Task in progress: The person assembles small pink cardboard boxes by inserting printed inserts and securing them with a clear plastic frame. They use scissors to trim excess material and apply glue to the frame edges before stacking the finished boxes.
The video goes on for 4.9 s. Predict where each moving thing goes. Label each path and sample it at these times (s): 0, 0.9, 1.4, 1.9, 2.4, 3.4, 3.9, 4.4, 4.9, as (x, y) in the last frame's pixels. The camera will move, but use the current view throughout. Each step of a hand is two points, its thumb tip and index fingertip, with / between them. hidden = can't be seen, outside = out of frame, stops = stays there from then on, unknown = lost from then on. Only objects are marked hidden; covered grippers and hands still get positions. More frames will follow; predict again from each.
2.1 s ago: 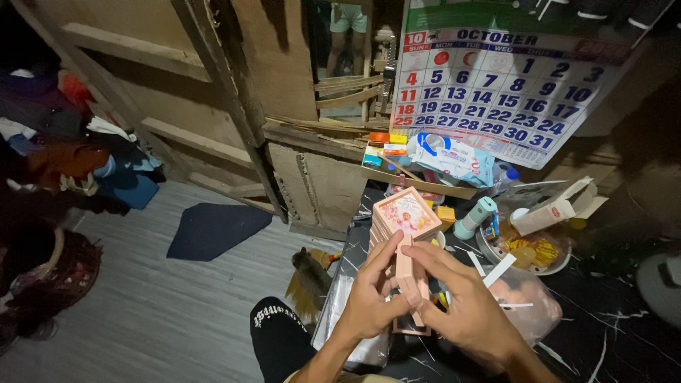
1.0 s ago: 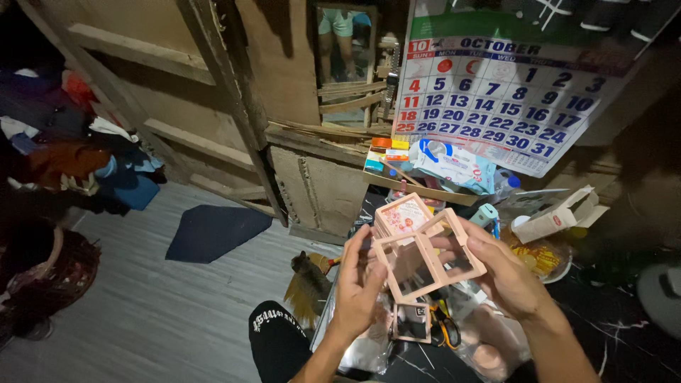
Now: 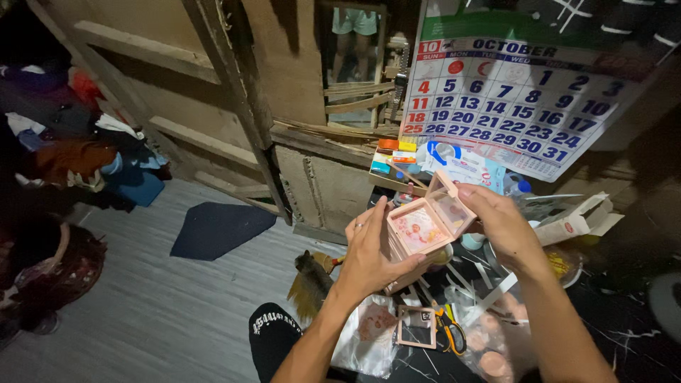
pink floral printed insert card: hidden hidden (379, 318) (381, 326) (384, 318) (398, 278) (393, 257) (395, 226) (388, 207)
orange and black scissors: (448, 324) (448, 324) (448, 324) (448, 324) (441, 308) (450, 302) (503, 267) (513, 267) (514, 253)
left hand: (422, 262)/(382, 198) (418, 262)/(376, 200) (363, 281)/(361, 268) (377, 331)/(367, 300) (374, 308)/(372, 310) (371, 286)/(376, 281) (372, 276)/(368, 270) (379, 244)/(364, 216) (369, 228)/(369, 219)
right hand: (467, 194)/(450, 191) (482, 192)/(454, 191) (459, 263)/(454, 263) (446, 300)/(443, 298) (442, 330)/(450, 331) (450, 299)/(443, 301) (484, 287)/(480, 264) (479, 288)/(485, 259) (479, 279)/(483, 249)

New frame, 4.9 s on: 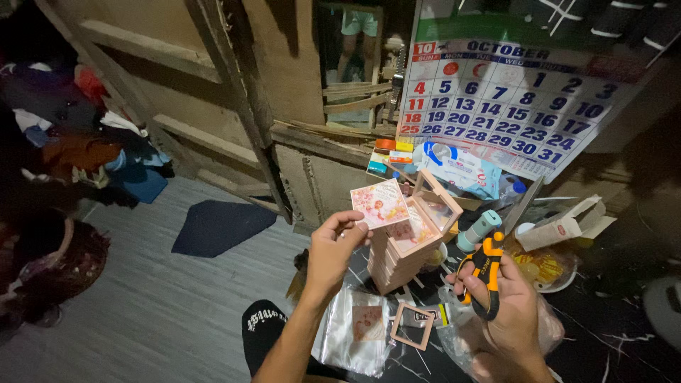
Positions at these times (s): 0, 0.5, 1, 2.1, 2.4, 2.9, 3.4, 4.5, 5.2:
pink floral printed insert card: (380, 204) (401, 219) (405, 222) (407, 222) (406, 221) (384, 220) (364, 209) (397, 219) (377, 215)
orange and black scissors: (493, 250) (488, 241) (482, 235) (474, 218) (472, 220) (505, 234) (424, 261) (462, 260) (416, 271)
left hand: (362, 226)/(363, 216) (391, 250)/(393, 237) (380, 234)/(377, 221) (383, 223)/(379, 238) (390, 232)/(384, 243) (362, 227)/(357, 216) (364, 233)/(348, 214) (391, 238)/(389, 224) (377, 234)/(370, 222)
right hand: (469, 277)/(474, 247) (466, 271)/(472, 244) (462, 268)/(468, 244) (458, 246)/(462, 231) (457, 248)/(461, 231) (477, 259)/(494, 238) (417, 309)/(422, 260) (448, 297)/(452, 257) (418, 320)/(413, 270)

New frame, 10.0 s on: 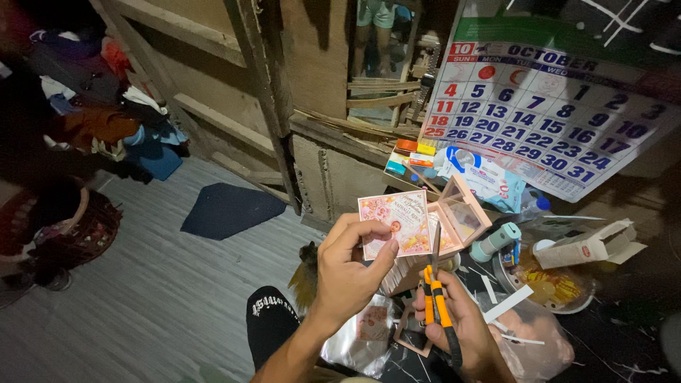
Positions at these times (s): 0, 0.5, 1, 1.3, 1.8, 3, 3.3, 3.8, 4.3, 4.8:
pink floral printed insert card: (394, 223) (394, 224) (391, 223) (389, 223) (387, 223) (399, 234) (399, 236) (398, 235) (400, 236) (401, 284)
orange and black scissors: (432, 281) (431, 280) (430, 279) (429, 278) (427, 277) (435, 277) (436, 276) (435, 275) (437, 278) (476, 260)
left hand: (394, 244)/(385, 230) (394, 244)/(385, 230) (391, 245)/(383, 229) (390, 244)/(381, 230) (389, 245)/(380, 230) (396, 254)/(390, 238) (398, 256)/(391, 239) (396, 254)/(390, 238) (397, 256)/(390, 241) (389, 277)/(394, 242)
right hand: (425, 327)/(426, 272) (425, 328)/(426, 271) (418, 322)/(422, 275) (416, 321)/(422, 274) (417, 317)/(421, 275) (423, 309)/(424, 267) (420, 303)/(426, 262) (418, 300)/(425, 262) (419, 299)/(423, 264) (447, 291)/(463, 261)

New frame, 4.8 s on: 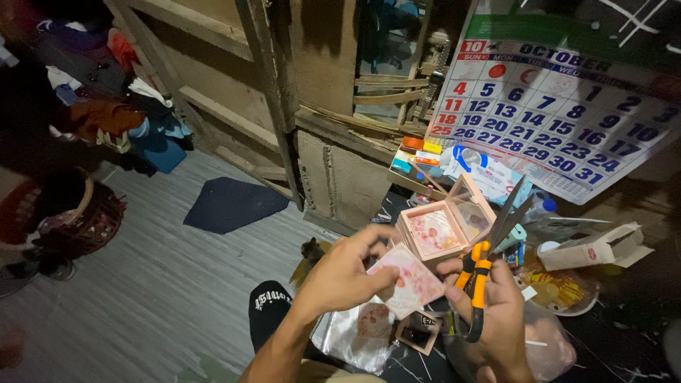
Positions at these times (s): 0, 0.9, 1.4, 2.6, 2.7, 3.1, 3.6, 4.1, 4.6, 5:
pink floral printed insert card: (405, 280) (409, 236) (393, 217) stops
orange and black scissors: (480, 259) (463, 258) (428, 281) stops
left hand: (393, 273)/(399, 239) (399, 242)/(403, 226) (405, 241)/(389, 212) stops
right hand: (450, 289)/(466, 260) (440, 299)/(446, 256) (410, 325)/(413, 275) (412, 321)/(414, 274) (411, 320)/(414, 273) (410, 319)/(414, 274) (411, 320)/(415, 275) (411, 321)/(414, 273) (408, 319)/(413, 275) (407, 313)/(412, 276)

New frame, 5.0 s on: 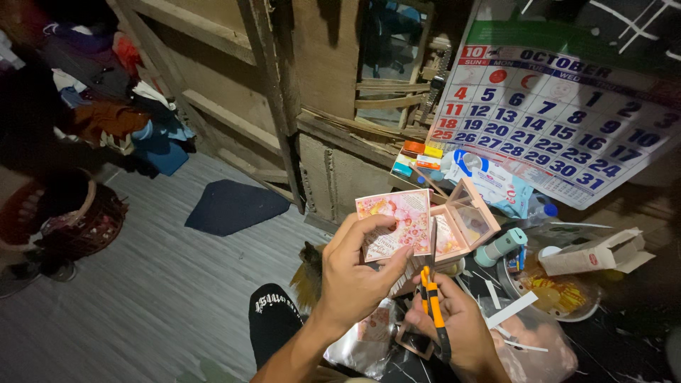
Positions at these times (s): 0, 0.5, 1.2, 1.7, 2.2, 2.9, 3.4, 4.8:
pink floral printed insert card: (394, 223) (394, 224) (402, 232) (403, 233) (406, 238) (410, 248) (401, 258) (392, 279)
orange and black scissors: (429, 282) (429, 280) (432, 279) (433, 280) (435, 284) (451, 304) (428, 330) (463, 342)
left hand: (407, 249)/(390, 220) (408, 250)/(391, 222) (413, 259)/(400, 228) (414, 261)/(401, 230) (416, 267)/(403, 234) (400, 258)/(406, 231) (388, 255)/(383, 239) (398, 257)/(397, 249)
right hand: (409, 319)/(414, 281) (407, 312)/(414, 283) (409, 313)/(416, 285) (409, 304)/(414, 286) (409, 307)/(416, 286) (435, 326)/(442, 293) (442, 355)/(434, 324) (448, 286)/(459, 266)

